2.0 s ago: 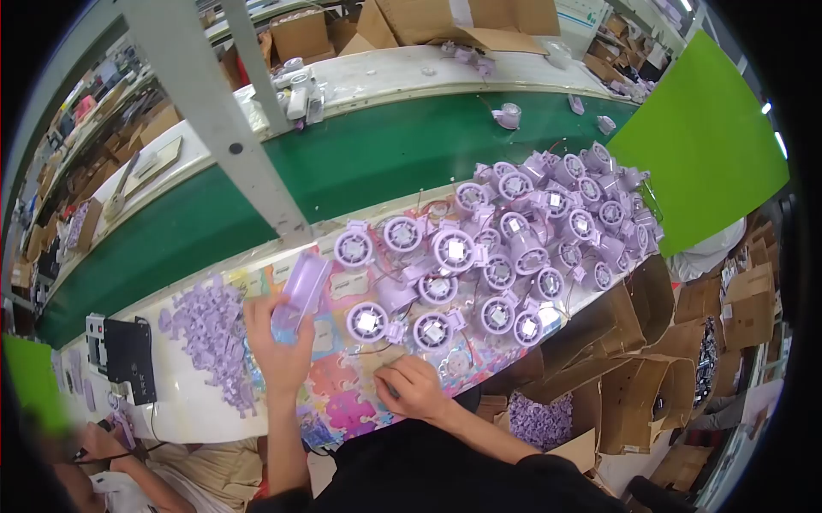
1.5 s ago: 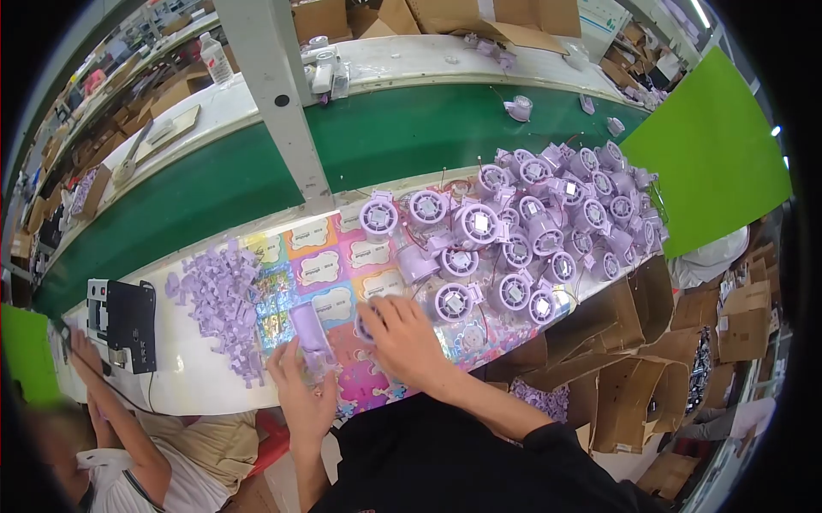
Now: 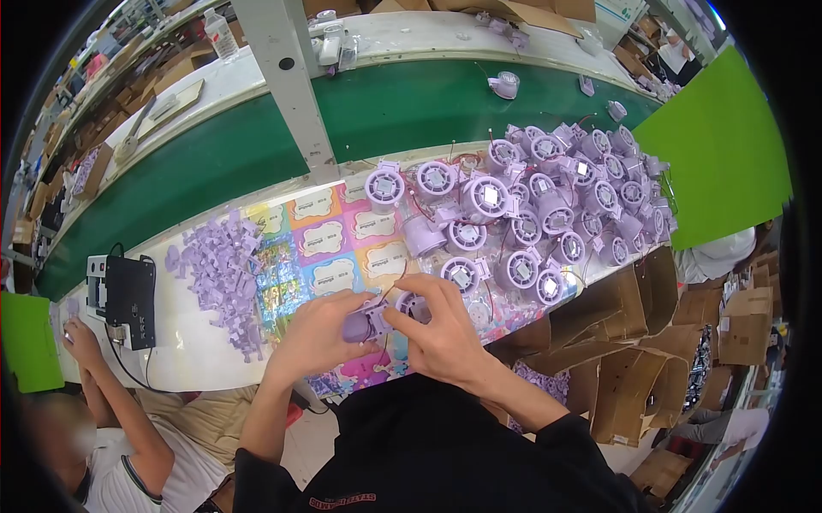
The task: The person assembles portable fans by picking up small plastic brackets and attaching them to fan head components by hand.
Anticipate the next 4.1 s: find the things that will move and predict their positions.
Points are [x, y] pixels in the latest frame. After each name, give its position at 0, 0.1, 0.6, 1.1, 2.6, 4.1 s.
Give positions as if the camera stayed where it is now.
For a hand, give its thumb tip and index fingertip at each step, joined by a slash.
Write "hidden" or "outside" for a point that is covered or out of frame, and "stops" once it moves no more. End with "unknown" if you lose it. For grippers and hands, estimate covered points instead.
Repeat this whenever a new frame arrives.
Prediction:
purple fan handle shell: [361, 323] [362, 322] [366, 318] [306, 310] [190, 163] [168, 192]
round purple fan head: [410, 309] [411, 308] [415, 307] [351, 268] [197, 129] [169, 161]
round purple fan head: hidden hidden hidden hidden [178, 330] [304, 367]
left hand: [373, 348]/[371, 297] [375, 347]/[374, 295] [381, 331]/[385, 296] [329, 299]/[330, 273] [234, 180]/[225, 171] [329, 390]/[314, 383]
right hand: [415, 330]/[393, 313] [413, 330]/[393, 313] [411, 327]/[398, 312] [392, 312]/[376, 290] [350, 325]/[344, 319] [341, 325]/[323, 287]

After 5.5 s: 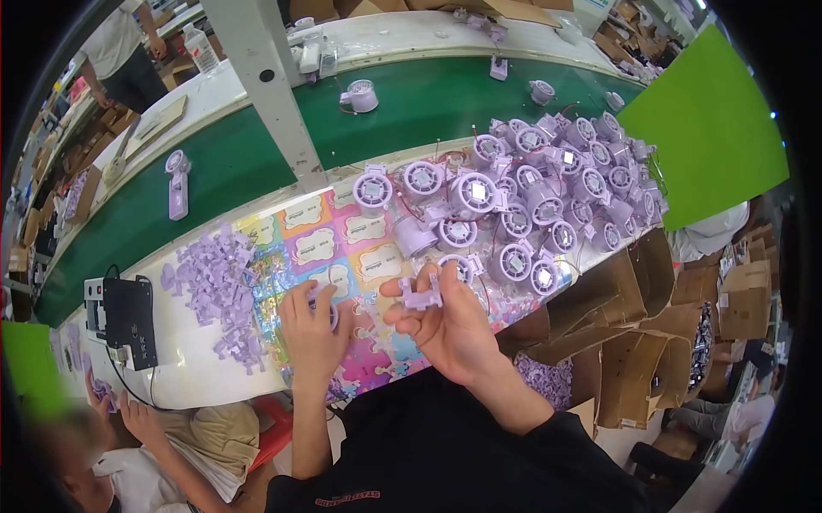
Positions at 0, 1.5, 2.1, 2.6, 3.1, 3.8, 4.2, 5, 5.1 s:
small purple plastic bracket: [421, 296] [396, 371] [395, 382] [400, 387] [394, 381] [387, 372] [382, 378] [386, 364] [387, 363]
left hand: [341, 305]/[333, 291] [409, 385]/[390, 373] [422, 396]/[375, 394] [430, 397]/[379, 378] [418, 401]/[402, 376] [353, 397]/[360, 363] [357, 392]/[359, 362] [362, 374]/[363, 347] [366, 374]/[367, 346]
right hand: [455, 258]/[419, 287] [409, 374]/[364, 366] [425, 377]/[377, 359] [434, 379]/[381, 360] [423, 397]/[385, 356] [376, 399]/[386, 348] [377, 389]/[385, 339] [379, 376]/[383, 322] [380, 376]/[384, 321]

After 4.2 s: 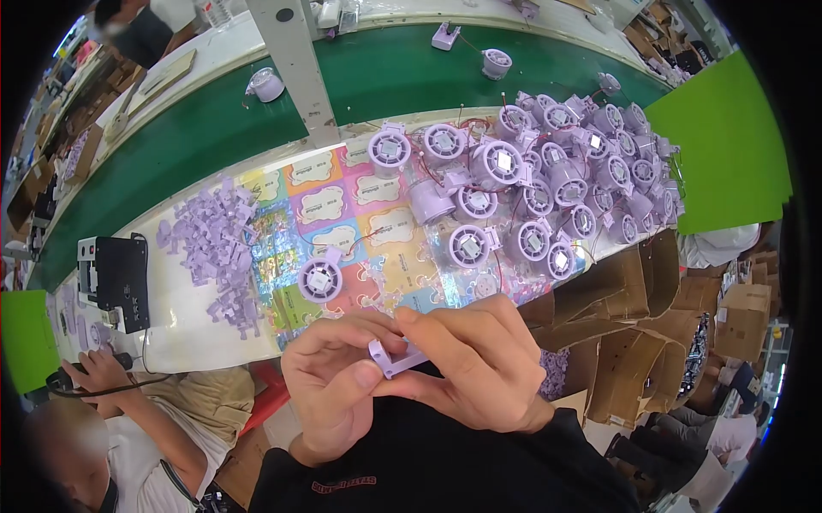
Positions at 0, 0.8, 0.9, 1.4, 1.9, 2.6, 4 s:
small purple plastic bracket: [396, 360] [399, 343] [401, 343] [404, 343] [414, 384] [434, 369] [494, 332]
left hand: [365, 375]/[368, 339] [371, 353]/[374, 321] [375, 354]/[378, 321] [384, 362]/[376, 329] [422, 408]/[389, 395] [420, 382]/[427, 363] [389, 305]/[390, 297]
right hand: [388, 372]/[405, 316] [390, 356]/[403, 295] [391, 356]/[404, 294] [395, 362]/[409, 309] [415, 388]/[423, 386] [448, 375]/[434, 359] [486, 330]/[489, 333]

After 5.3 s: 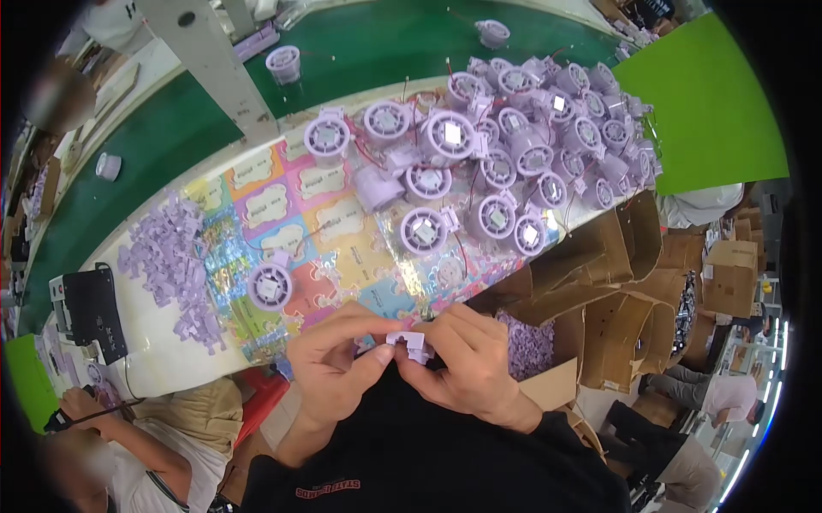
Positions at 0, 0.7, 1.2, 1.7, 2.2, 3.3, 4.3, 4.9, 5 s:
small purple plastic bracket: [408, 344] [398, 296] hidden hidden hidden hidden hidden hidden hidden
round purple fan head: [108, 165] [108, 165] [108, 165] [108, 165] [108, 165] [82, 199] [103, 264] hidden hidden
round purple fan head: [283, 64] [283, 64] [283, 64] [283, 64] [283, 64] [183, 111] [230, 186] [239, 195] [239, 195]
purple fan handle shell: [254, 44] [254, 44] [254, 44] [254, 44] [254, 44] [254, 44] [254, 44] [148, 118] [144, 125]
left hand: [388, 351]/[394, 320] [368, 302]/[365, 276] [356, 267]/[357, 255] [354, 266]/[353, 259] [183, 235]/[178, 229] [89, 194]/[78, 186] [108, 227]/[90, 202] [151, 129]/[144, 121] [150, 139]/[143, 132]
right hand: [403, 349]/[418, 337] [403, 325]/[401, 287] unknown

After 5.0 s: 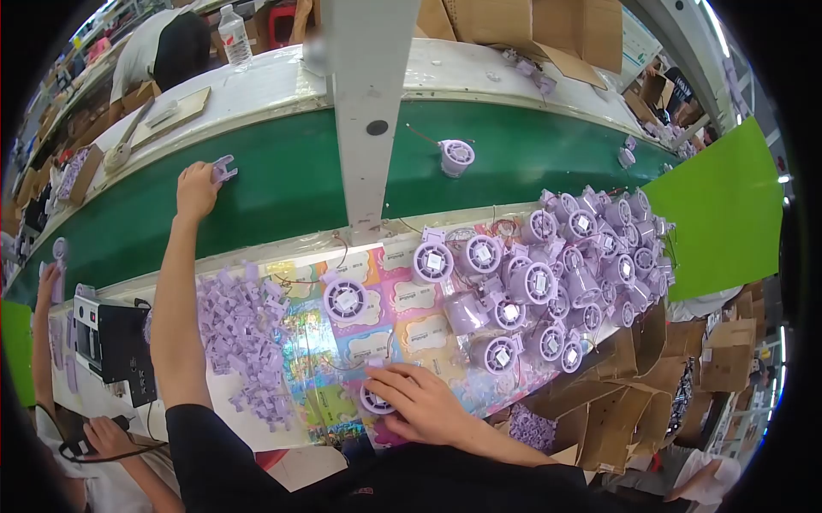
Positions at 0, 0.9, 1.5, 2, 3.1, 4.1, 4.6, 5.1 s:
round purple fan head: [379, 395] [410, 362] [410, 362] [413, 366] [409, 445] [450, 401] [435, 418] [432, 428]
purple fan handle shell: [220, 171] [333, 402] [334, 414] [336, 415] [336, 415] [344, 406] [371, 427] [380, 439]
small purple plastic bracket: hidden hidden [268, 371] [423, 393] [432, 428] [430, 401] [400, 430] [403, 437]
left hand: [218, 184]/[211, 174] [348, 414]/[330, 391] [388, 425]/[384, 416] [431, 376]/[398, 351] [425, 426]/[419, 416] [357, 408]/[343, 375] [384, 431]/[380, 393] [400, 434]/[395, 398]
right hand: [391, 414]/[370, 383] [280, 362]/[276, 358] [285, 371]/[277, 364] [392, 344]/[381, 309] [437, 428]/[426, 406] [428, 411]/[441, 359] [432, 418]/[422, 381] [439, 418]/[414, 390]

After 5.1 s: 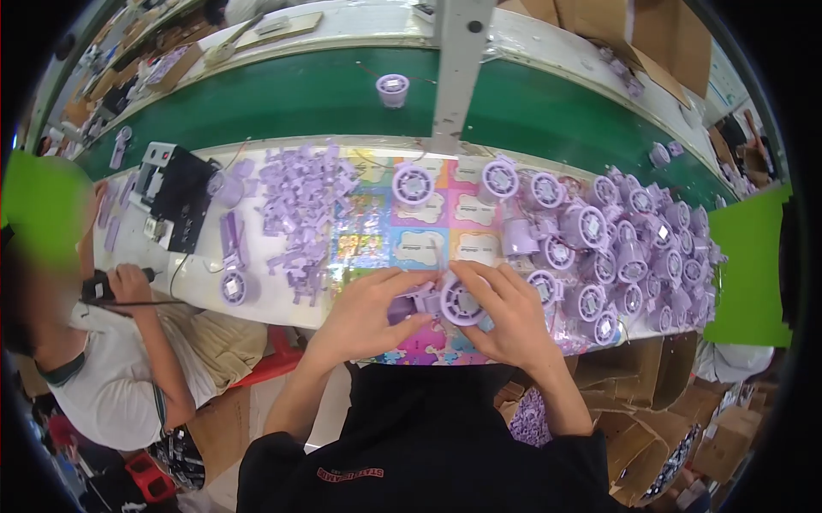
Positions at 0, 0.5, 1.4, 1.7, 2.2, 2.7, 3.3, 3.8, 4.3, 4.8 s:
round purple fan head: [462, 300] [440, 301] [411, 286] [274, 127] [291, 66] [267, 65] stops
purple fan handle shell: [405, 307] [380, 302] [365, 300] [253, 172] [285, 102] [260, 97] stops
small purple plastic bracket: [430, 303] [409, 298] [387, 290] [255, 154] [289, 80] [264, 79] stops
round purple fan head: [392, 90] [392, 90] [392, 90] [392, 90] [392, 90] [310, 67] [330, 231] [385, 286] stops
left hand: [424, 321]/[432, 279] [411, 316]/[412, 280] [388, 306]/[390, 274] [295, 183]/[292, 159] [287, 96]/[280, 102] [337, 98]/[325, 77] [339, 263]/[342, 214] [389, 306]/[386, 269] [393, 304]/[392, 264] [392, 306]/[392, 261]
right hand: [467, 319]/[456, 264] [468, 313]/[434, 262] [444, 295]/[414, 248] [355, 293]/[354, 252] [328, 275]/[324, 249] [339, 285]/[329, 272] [439, 256]/[440, 236] [464, 244]/[473, 233] [420, 266]/[418, 249] [414, 270]/[409, 253]

